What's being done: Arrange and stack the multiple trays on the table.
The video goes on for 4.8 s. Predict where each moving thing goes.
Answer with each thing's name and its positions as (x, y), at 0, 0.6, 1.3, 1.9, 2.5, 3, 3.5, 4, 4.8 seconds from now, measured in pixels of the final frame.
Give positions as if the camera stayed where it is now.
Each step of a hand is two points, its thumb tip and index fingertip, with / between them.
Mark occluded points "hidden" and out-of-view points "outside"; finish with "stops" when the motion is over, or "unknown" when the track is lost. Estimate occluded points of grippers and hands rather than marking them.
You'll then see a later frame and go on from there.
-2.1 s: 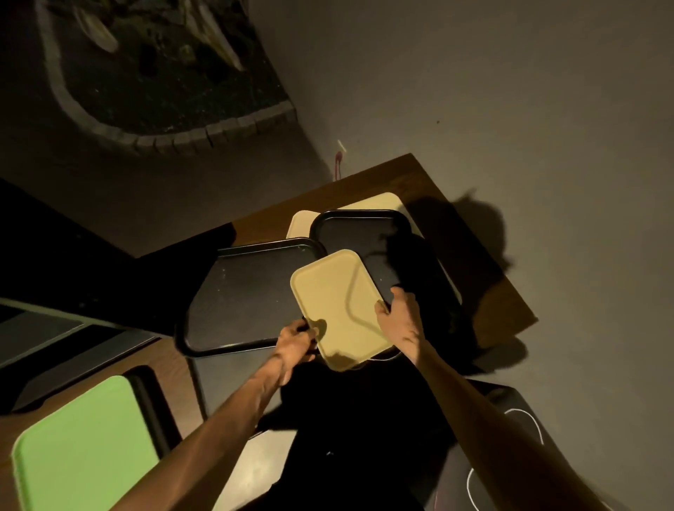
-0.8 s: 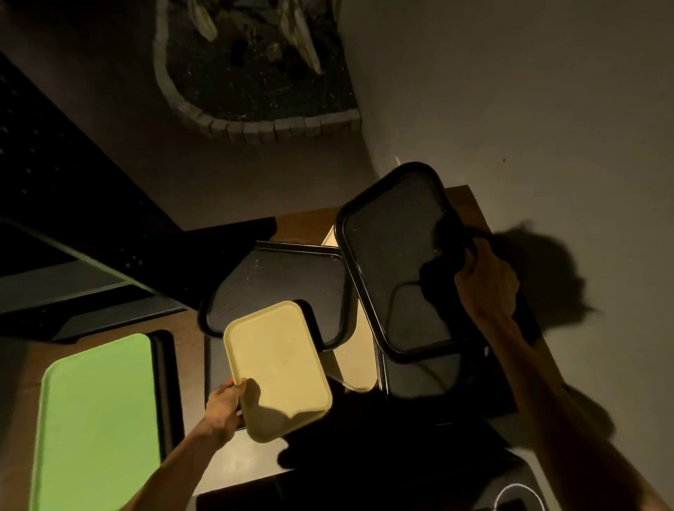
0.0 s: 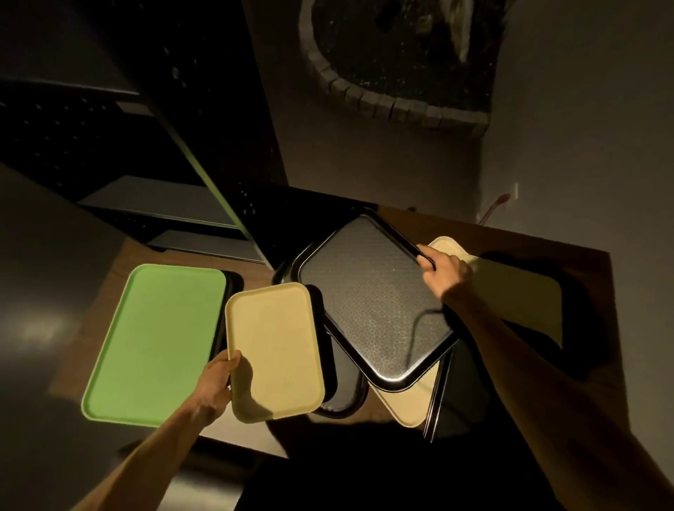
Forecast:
small yellow tray: (274, 352) (274, 348) (286, 356) (301, 355) (369, 344) (407, 344) (419, 340) hidden hidden
black textured tray: (376, 299) (363, 304) (357, 305) (361, 311) (557, 392) (571, 460) (510, 393) (433, 362) (399, 374)
scuffed black tray: (479, 390) (479, 390) (479, 390) (479, 390) (479, 390) (479, 390) (503, 404) (524, 417) (568, 439)
left hand: (238, 356)/(244, 353) (245, 349)/(246, 350) (256, 355)/(255, 351) (270, 351)/(274, 349) (334, 337)/(337, 334) (376, 329)/(370, 326) (467, 348)/(465, 358) (403, 368)/(397, 353) (374, 365)/(368, 360)
right hand: (424, 260)/(420, 248) (402, 262)/(405, 252) (407, 283)/(413, 298) (400, 309)/(412, 304) (636, 430)/(623, 457) outside/(633, 494) (589, 416)/(552, 419) (541, 420)/(560, 439) (548, 407)/(551, 376)

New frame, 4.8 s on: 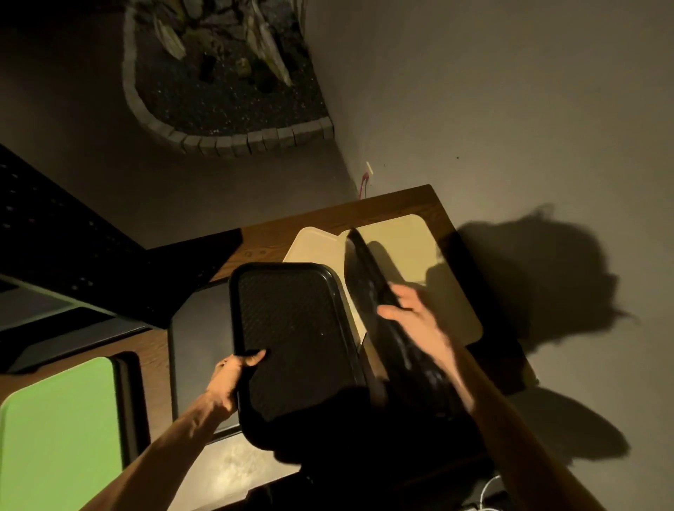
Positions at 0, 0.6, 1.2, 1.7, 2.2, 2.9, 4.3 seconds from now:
black textured tray: (298, 355) (222, 390) (185, 405) hidden hidden hidden hidden
scuffed black tray: (398, 327) (280, 367) (241, 375) (213, 405) (165, 422) (137, 421) (190, 401)
black textured tray: (204, 346) (204, 346) (204, 346) (204, 346) (204, 346) (274, 331) (289, 324)
left hand: (269, 359)/(270, 359) (212, 372)/(241, 377) (167, 374)/(207, 379) (172, 398)/(207, 400) (138, 452)/(146, 446) (112, 452)/(119, 442) (172, 403)/(188, 400)
right hand: (379, 312)/(374, 289) (232, 378)/(240, 331) (291, 304)/(313, 269) (277, 339)/(286, 340) (250, 347)/(261, 343) (252, 382)/(278, 377) (227, 380)/(231, 338)

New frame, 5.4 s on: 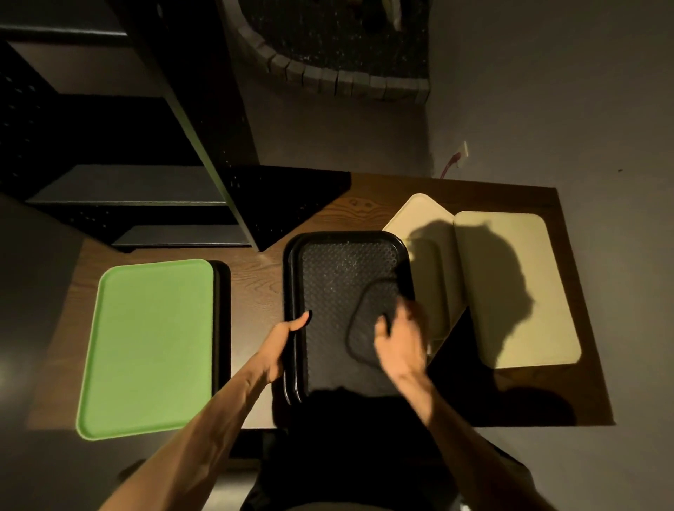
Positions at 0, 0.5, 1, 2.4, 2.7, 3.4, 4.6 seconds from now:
small yellow tray: (423, 287) (423, 287) (423, 287) (415, 283) (402, 294) (348, 309) (347, 322)
black textured tray: (351, 316) (340, 323) (321, 330) (332, 349) stops
large yellow tray: (516, 288) (516, 288) (516, 288) (516, 288) (515, 289) (577, 249) (404, 250)
large beige tray: (430, 253) (430, 253) (430, 253) (430, 253) (430, 253) (430, 253) (455, 281)
left hand: (313, 318)/(323, 330) (302, 304)/(313, 325) (277, 315)/(282, 337) (399, 273)/(395, 268) (392, 259)/(382, 281) (336, 286)/(318, 288) (382, 234)/(379, 236)
right hand: (380, 318)/(399, 303) (393, 322)/(400, 311) (424, 298)/(450, 308) (495, 286)/(484, 291) (543, 333)/(532, 347) (544, 295)/(560, 283) (448, 337)/(449, 340)

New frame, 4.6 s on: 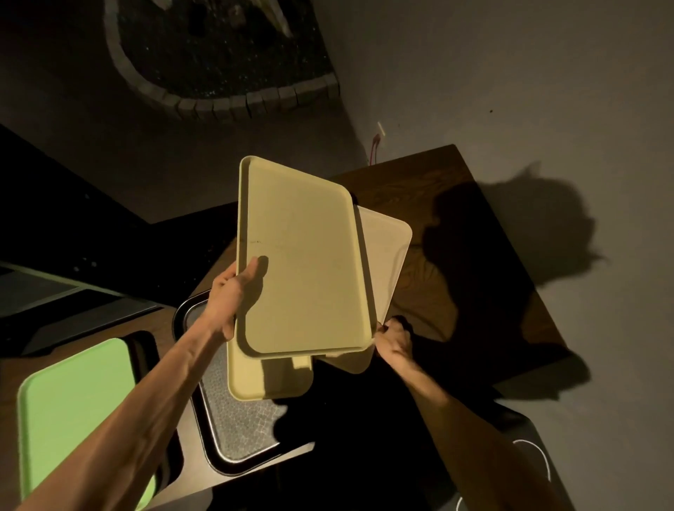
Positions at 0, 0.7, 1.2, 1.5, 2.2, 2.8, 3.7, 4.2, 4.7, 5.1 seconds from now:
small yellow tray: (270, 375) (270, 375) (270, 375) (270, 375) (270, 375) (270, 375) (270, 375) (289, 352) (283, 351) (283, 351)
large yellow tray: (303, 261) (350, 280) (404, 285) (410, 286) (416, 285) (420, 280) (415, 298) stops
large beige tray: (379, 269) (433, 266) hidden hidden hidden hidden hidden hidden hidden hidden
left hand: (257, 260)/(263, 260) (304, 280)/(306, 290) (361, 296)/(358, 300) (360, 315)/(353, 301) (367, 319)/(355, 290) (376, 304)/(370, 313) (348, 318)/(341, 320) (263, 355)/(239, 351) (307, 336)/(306, 326) (372, 346)/(357, 334)
right hand: (379, 329)/(384, 330) (462, 297)/(462, 295) (461, 300)/(466, 305) (464, 311)/(476, 306) (454, 313)/(475, 307) (472, 295)/(481, 300) (396, 313)/(402, 315) (314, 347)/(326, 350) (379, 313)/(381, 308) (442, 312)/(475, 310)

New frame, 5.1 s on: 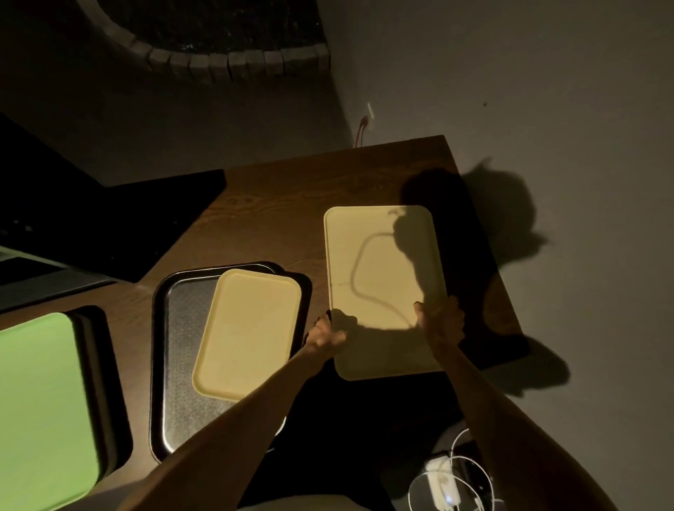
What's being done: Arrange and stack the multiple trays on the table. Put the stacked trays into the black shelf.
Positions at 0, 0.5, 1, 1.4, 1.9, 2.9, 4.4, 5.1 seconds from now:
large yellow tray: (386, 290) (383, 286) (280, 328) (136, 447) outside (0, 359) (7, 310) (11, 314)
left hand: (343, 335)/(329, 323) (323, 308)/(322, 309) (187, 408)/(198, 374) outside outside outside outside outside
right hand: (416, 306)/(448, 305) (449, 295)/(454, 291) (372, 328)/(373, 310) (235, 424)/(245, 399) (94, 419)/(100, 421) (88, 406)/(96, 404) (74, 351)/(68, 354) (75, 428)/(96, 421)

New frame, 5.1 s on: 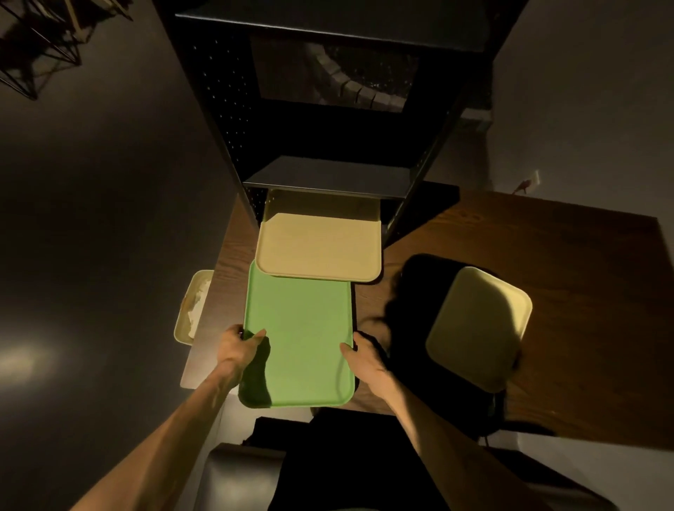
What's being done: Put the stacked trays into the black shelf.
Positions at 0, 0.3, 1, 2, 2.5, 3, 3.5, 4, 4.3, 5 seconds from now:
small yellow tray: (479, 328) (479, 328) (475, 326) (544, 337) stops
black textured tray: (427, 337) (427, 337) (427, 337) (427, 337) (427, 337) (524, 336) (523, 349) (579, 367) (548, 387) (320, 296)
left hand: (264, 333)/(253, 332) (313, 323)/(311, 310) (455, 342)/(456, 331) (475, 336)/(482, 330) (440, 334)/(445, 329) (438, 339)/(404, 327) (409, 330)/(398, 335) (410, 303)/(404, 315) (362, 293)/(354, 317) (231, 258)/(229, 270)
right hand: (339, 344)/(341, 346) (413, 322)/(416, 321) (510, 351)/(510, 345) (594, 364)/(589, 355) (578, 359)/(582, 349) (505, 367)/(507, 366) (521, 366)/(525, 371) (550, 334)/(552, 361) (555, 325)/(549, 321) (412, 261)/(418, 251)

